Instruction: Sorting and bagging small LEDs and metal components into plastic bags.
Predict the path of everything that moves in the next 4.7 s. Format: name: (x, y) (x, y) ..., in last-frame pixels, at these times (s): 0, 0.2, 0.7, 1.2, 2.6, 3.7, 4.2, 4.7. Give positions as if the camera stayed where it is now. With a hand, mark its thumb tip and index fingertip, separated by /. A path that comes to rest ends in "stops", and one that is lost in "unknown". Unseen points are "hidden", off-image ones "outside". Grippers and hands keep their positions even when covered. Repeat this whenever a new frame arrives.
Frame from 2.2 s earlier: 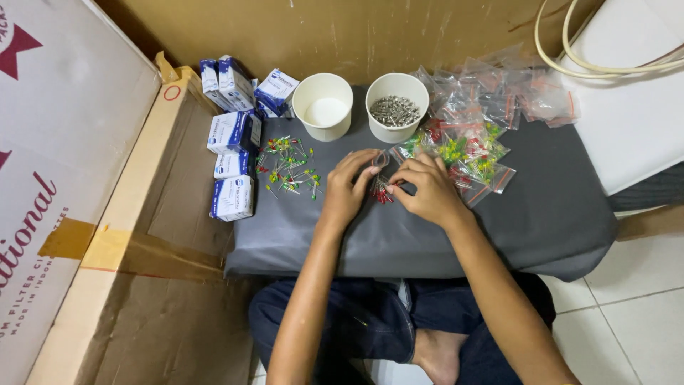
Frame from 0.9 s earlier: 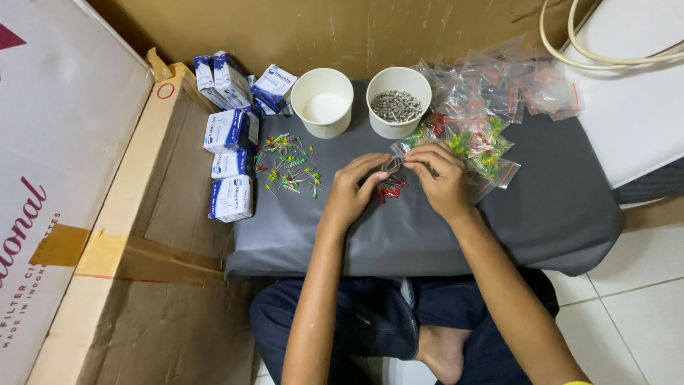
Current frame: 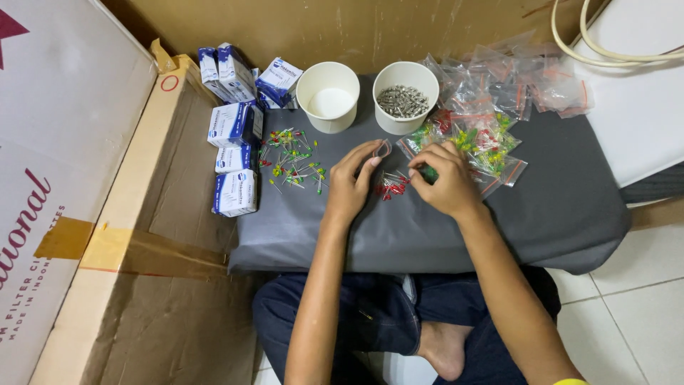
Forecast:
red LED: hidden hidden (402, 169) (400, 143) (398, 151) hidden hidden hidden
right hand: (415, 173)/(412, 167) (412, 189)/(411, 175) (412, 170)/(412, 167) (404, 139)/(407, 139) (402, 145)/(400, 144) (406, 149)/(405, 143) (402, 181)/(404, 177) (403, 175)/(405, 172)

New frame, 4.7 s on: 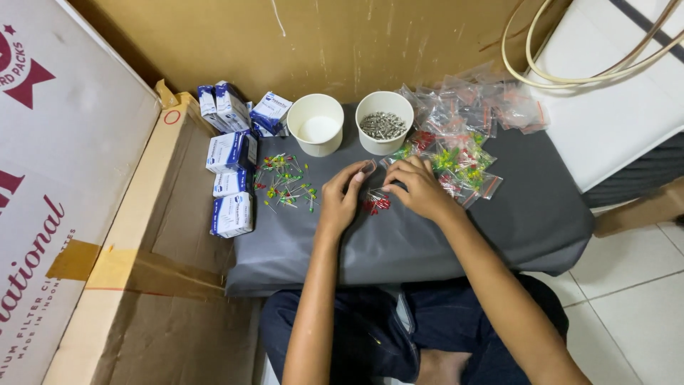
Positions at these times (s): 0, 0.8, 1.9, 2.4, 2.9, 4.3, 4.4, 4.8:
right hand: (387, 190)/(388, 187) (382, 187)/(389, 187) (387, 183)/(390, 184) (390, 182)/(391, 181) (396, 178)/(394, 178) (389, 191)/(389, 188) (389, 191)/(390, 190) (393, 164)/(392, 165)

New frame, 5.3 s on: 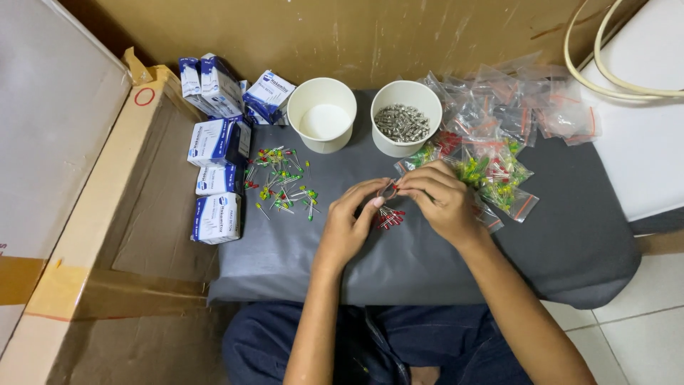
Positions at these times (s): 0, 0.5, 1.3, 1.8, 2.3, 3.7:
small clear zip bag: (387, 191) (376, 183) (377, 184) (388, 194) (387, 195) (362, 183)
red LED: hidden (391, 211) (398, 187) (396, 190) hidden hidden
left hand: (381, 198)/(389, 185) (368, 190)/(375, 177) (368, 191)/(376, 178) (381, 200)/(388, 187) (379, 201)/(389, 188) (348, 183)/(361, 174)
right hand: (398, 186)/(398, 188) (398, 213)/(398, 208) (404, 187)/(404, 186) (403, 183)/(400, 185) (398, 193)/(398, 182) (388, 200)/(389, 187)

